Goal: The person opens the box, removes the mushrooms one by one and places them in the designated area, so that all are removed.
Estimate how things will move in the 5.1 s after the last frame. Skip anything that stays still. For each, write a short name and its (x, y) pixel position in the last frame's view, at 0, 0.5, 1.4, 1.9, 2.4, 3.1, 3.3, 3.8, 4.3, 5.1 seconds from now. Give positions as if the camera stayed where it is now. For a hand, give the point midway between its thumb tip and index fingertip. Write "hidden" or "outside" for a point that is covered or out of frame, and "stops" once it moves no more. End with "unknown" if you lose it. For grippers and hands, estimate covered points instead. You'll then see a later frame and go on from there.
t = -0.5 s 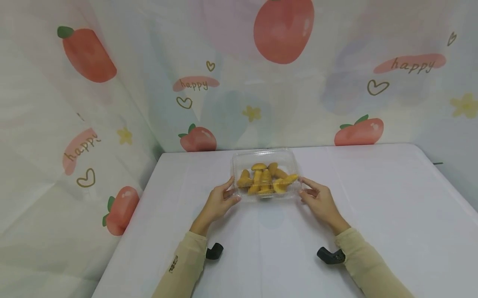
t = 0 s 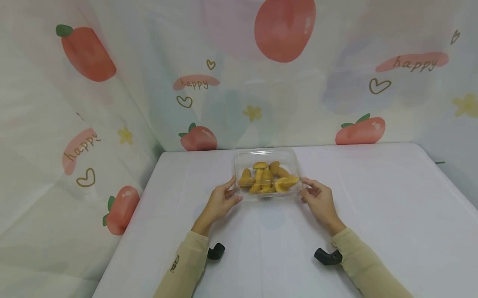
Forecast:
left hand: (247, 186) (245, 183) (246, 183) (245, 184) (245, 184) (243, 186) (242, 184) (240, 176) (239, 165) (238, 152)
right hand: (308, 185) (307, 183) (311, 188) (311, 189) (310, 190) (312, 187) (312, 184) (312, 177) (313, 167) (311, 147)

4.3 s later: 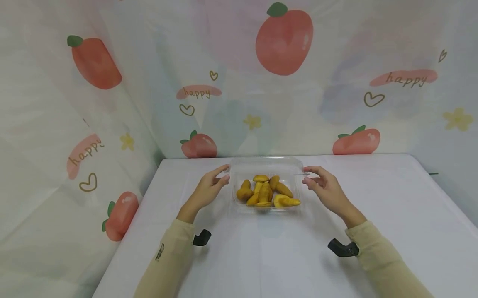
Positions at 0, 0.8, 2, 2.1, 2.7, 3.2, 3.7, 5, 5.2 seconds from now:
left hand: (239, 171) (238, 159) (239, 147) (238, 147) (234, 153) (235, 161) (241, 177) (244, 186) (244, 187)
right hand: (311, 174) (309, 155) (306, 144) (306, 145) (304, 153) (305, 163) (302, 175) (299, 183) (299, 184)

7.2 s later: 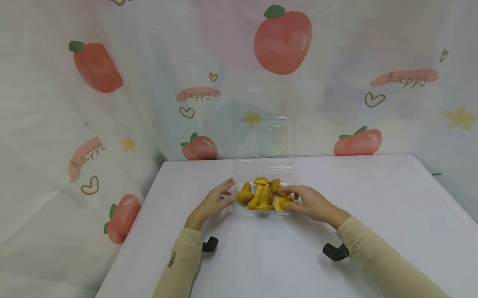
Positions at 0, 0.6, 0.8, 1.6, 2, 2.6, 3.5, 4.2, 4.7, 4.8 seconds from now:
yellow mushroom: (285, 204) (284, 203) (284, 202) (289, 190) (298, 181) (304, 177) (314, 184) (314, 201) stops
right hand: (291, 199) (290, 202) (290, 200) (298, 182) (308, 169) (311, 168) (321, 177) (320, 193) stops

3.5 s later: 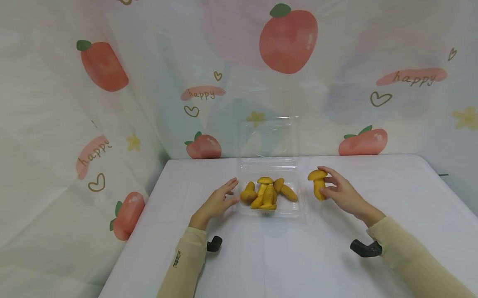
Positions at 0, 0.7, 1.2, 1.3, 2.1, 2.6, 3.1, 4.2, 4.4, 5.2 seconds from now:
yellow mushroom: (318, 184) (318, 200) (317, 202) stops
right hand: (325, 177) (325, 193) (324, 197) (324, 197) (325, 197) (327, 195) (330, 192) (319, 178) (311, 181) (281, 188)

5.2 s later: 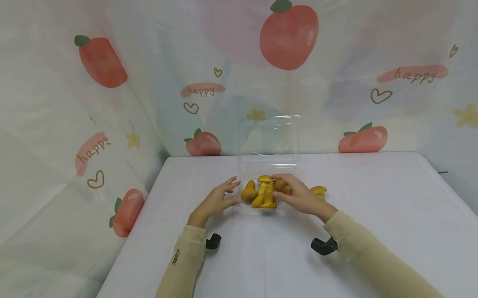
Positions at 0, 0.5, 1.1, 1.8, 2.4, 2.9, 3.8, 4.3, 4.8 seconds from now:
yellow mushroom: (268, 196) (269, 198) (274, 199) (278, 188) (288, 184) (305, 180) (325, 185) (335, 191) (340, 197)
right hand: (280, 185) (274, 193) (279, 195) (283, 182) (294, 177) (309, 173) (330, 178) (340, 183) (346, 189)

